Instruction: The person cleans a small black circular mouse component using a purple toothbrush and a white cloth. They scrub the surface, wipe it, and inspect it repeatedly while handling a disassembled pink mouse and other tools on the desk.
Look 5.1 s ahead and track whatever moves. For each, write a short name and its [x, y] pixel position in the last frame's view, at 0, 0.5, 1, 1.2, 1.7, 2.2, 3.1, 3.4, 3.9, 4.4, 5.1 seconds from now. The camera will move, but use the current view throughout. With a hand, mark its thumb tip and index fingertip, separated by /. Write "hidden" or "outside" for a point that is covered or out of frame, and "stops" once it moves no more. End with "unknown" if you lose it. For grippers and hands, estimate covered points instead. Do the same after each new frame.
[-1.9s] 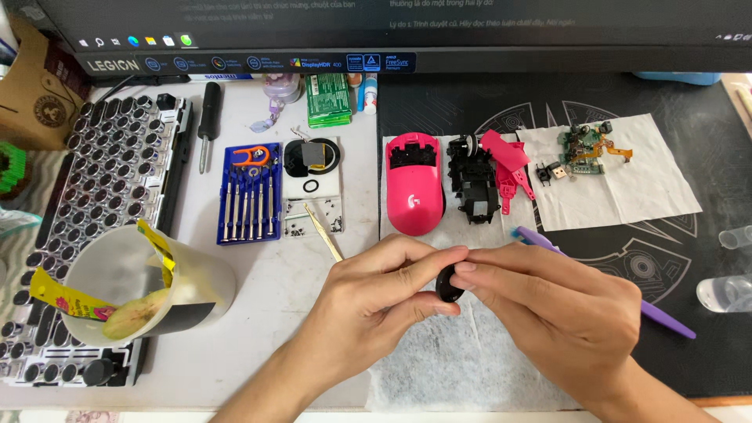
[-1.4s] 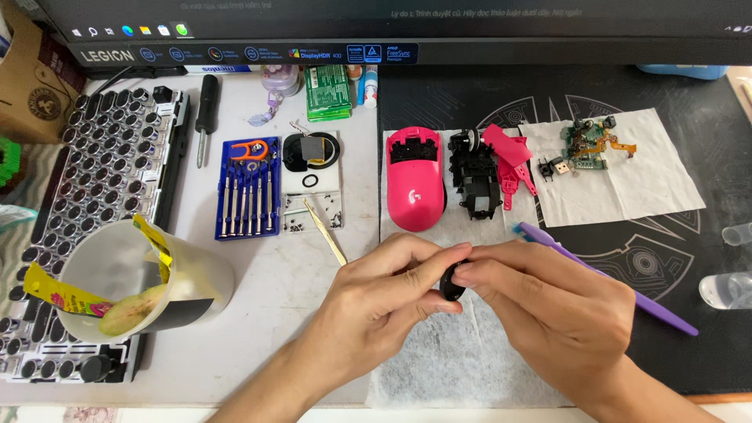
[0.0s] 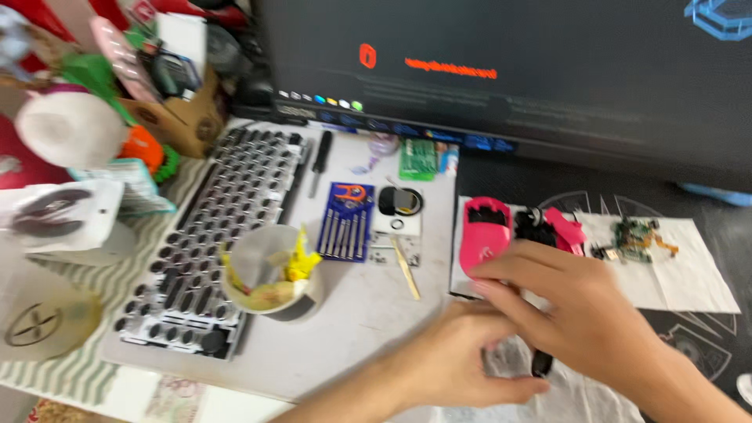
thin silver precision screwdriver: [340, 235] hidden hidden hidden hidden [624, 329] [626, 363] [627, 361] [627, 355] [627, 359] [614, 355]
left hand: [539, 382]/[536, 338] [540, 394]/[547, 353] [540, 397]/[551, 356] [540, 395]/[546, 356] [539, 392]/[512, 351] [541, 377]/[554, 335] [551, 397]/[568, 337] [553, 395]/[574, 336] [551, 384]/[574, 339] [555, 383]/[572, 337] [538, 376]/[568, 336]
right hand: [483, 277]/[481, 276] [354, 232]/[356, 235] [352, 238]/[355, 242] [340, 238]/[353, 239] [463, 283]/[443, 269] [594, 342]/[598, 336] [591, 371]/[619, 363] [592, 369]/[616, 361] [594, 358]/[616, 354] [596, 369]/[617, 362] [577, 357]/[596, 353]

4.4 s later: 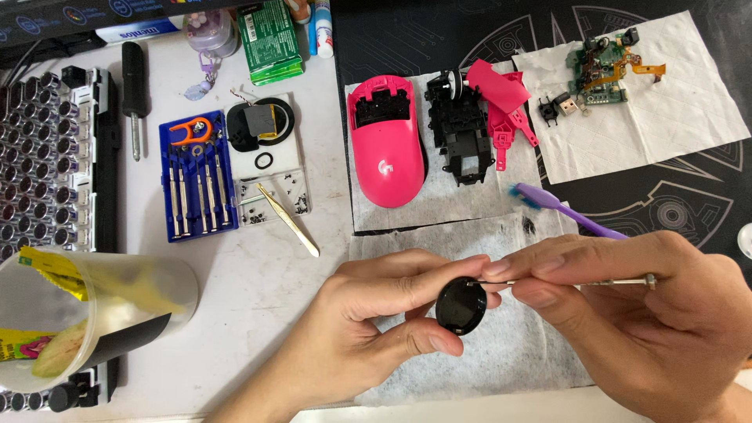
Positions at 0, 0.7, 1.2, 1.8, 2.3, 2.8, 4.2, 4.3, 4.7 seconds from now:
small black round mouse cover: [461, 305] [458, 299] [458, 298] [458, 294] [457, 296] [456, 286] [448, 290] [448, 292] [451, 299]
thin silver precision screwdriver: [566, 281] [552, 272] [553, 288] [552, 298] [563, 333] [558, 272] [550, 319] [552, 319] [550, 205]
left hand: [462, 341]/[487, 263] [452, 318]/[483, 260] [447, 318]/[480, 263] [449, 316]/[480, 256] [448, 317]/[480, 259] [463, 322]/[480, 245] [435, 320]/[456, 269] [432, 322]/[458, 266] [444, 354]/[455, 267]
right hand: [529, 292]/[556, 280] [507, 275]/[531, 264] [500, 281]/[529, 281] [505, 276]/[520, 276] [518, 284]/[504, 299] [503, 271]/[521, 267] [510, 311]/[520, 291] [512, 312]/[526, 293] [527, 198]/[543, 193]

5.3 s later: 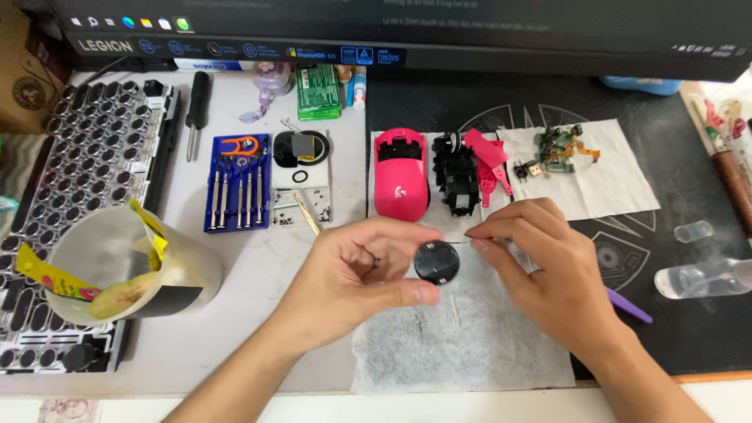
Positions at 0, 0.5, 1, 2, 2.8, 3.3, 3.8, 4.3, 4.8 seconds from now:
small black round mouse cover: [436, 262] [398, 227] [459, 281] [489, 290] [481, 293] [476, 296] [479, 292] [470, 294] [470, 293]
thin silver precision screwdriver: [476, 242] [445, 243] [468, 243] stops
white cleaning cloth: [458, 320] [458, 320] [458, 320] [462, 345] [457, 351] [461, 357] [460, 355] [459, 354] [454, 350]
left hand: [438, 299]/[441, 245] [412, 264]/[392, 212] [465, 310]/[461, 267] [494, 311]/[482, 280] [489, 316]/[476, 286] [487, 319]/[473, 288] [482, 316]/[472, 285] [481, 320]/[461, 286] [474, 312]/[462, 289]
right hand: [477, 240]/[473, 236] [460, 245]/[449, 237] [575, 284]/[571, 274] [507, 308]/[505, 291] [515, 315]/[502, 314] [517, 319]/[502, 326] [526, 314]/[506, 317] [492, 315]/[503, 293] [503, 302]/[501, 295]

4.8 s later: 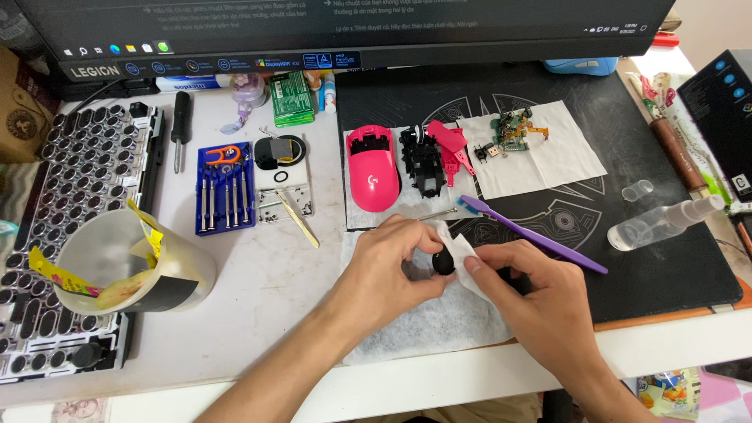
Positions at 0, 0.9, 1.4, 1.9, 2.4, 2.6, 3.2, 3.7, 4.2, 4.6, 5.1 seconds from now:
small black round mouse cover: [443, 261] [439, 260] [443, 264] [445, 260] [452, 239] [446, 242] [439, 247] [446, 247] [449, 246] [446, 244] [455, 252]
left hand: [450, 279]/[435, 258] [440, 283]/[432, 258] [453, 285]/[440, 260] [452, 283]/[436, 258] [451, 253]/[447, 237] [442, 233]/[456, 256] [419, 248]/[442, 255] [430, 253]/[447, 231] [433, 262]/[456, 221] [430, 258]/[452, 226] [437, 264]/[455, 242]
right hand: [473, 266]/[471, 261] [467, 273]/[456, 267] [475, 272]/[457, 272] [482, 267]/[480, 259] [500, 254]/[503, 220] [467, 255]/[459, 231] [462, 248]/[448, 234] [474, 243]/[451, 227] [473, 239]/[452, 227] [472, 240]/[454, 225] [438, 269]/[457, 243]

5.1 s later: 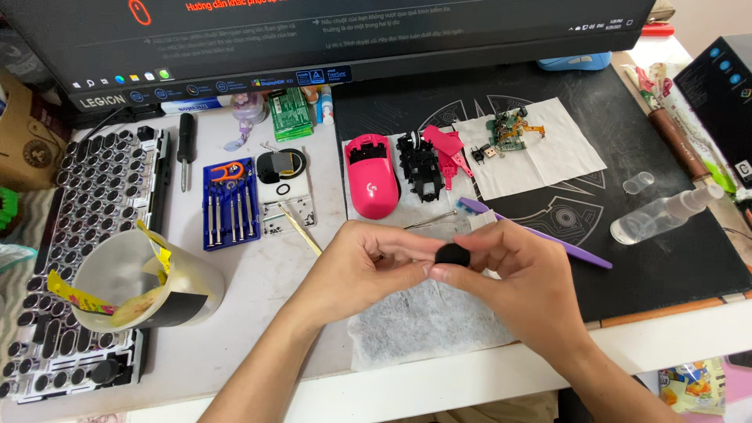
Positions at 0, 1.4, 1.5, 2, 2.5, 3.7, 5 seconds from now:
small black round mouse cover: [452, 256] [447, 253] [448, 251] [446, 252] [450, 261] [449, 256] [373, 186]
left hand: [434, 269]/[451, 247] [444, 275]/[450, 241] [446, 278]/[450, 241] [448, 276]/[443, 236] [444, 274]/[448, 244] [446, 272]/[446, 238] [368, 196]/[384, 194]
right hand: [437, 273]/[454, 247] [436, 268]/[443, 245] [439, 265]/[443, 246] [469, 244]/[446, 240] [435, 274]/[430, 259] [442, 277]/[445, 232] [442, 263]/[427, 246]

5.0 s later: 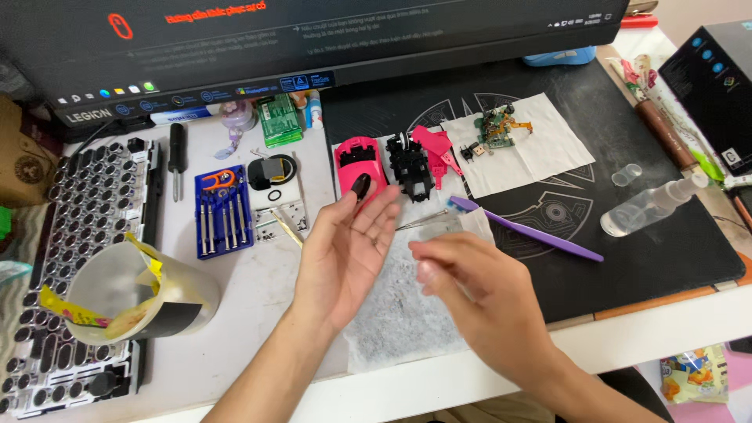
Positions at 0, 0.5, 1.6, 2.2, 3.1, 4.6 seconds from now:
small black round mouse cover: [361, 187] [382, 206] [426, 237] [406, 235] [412, 234] hidden
left hand: [356, 197]/[372, 195] [369, 217]/[404, 203] [422, 254]/[436, 219] [417, 249]/[433, 220] [433, 255]/[438, 239] [423, 245]/[428, 246]
right hand: [431, 261]/[416, 244] [405, 262]/[396, 254] [456, 247]/[448, 238] [454, 241]/[444, 223] [451, 252]/[442, 231] [443, 259]/[453, 245]

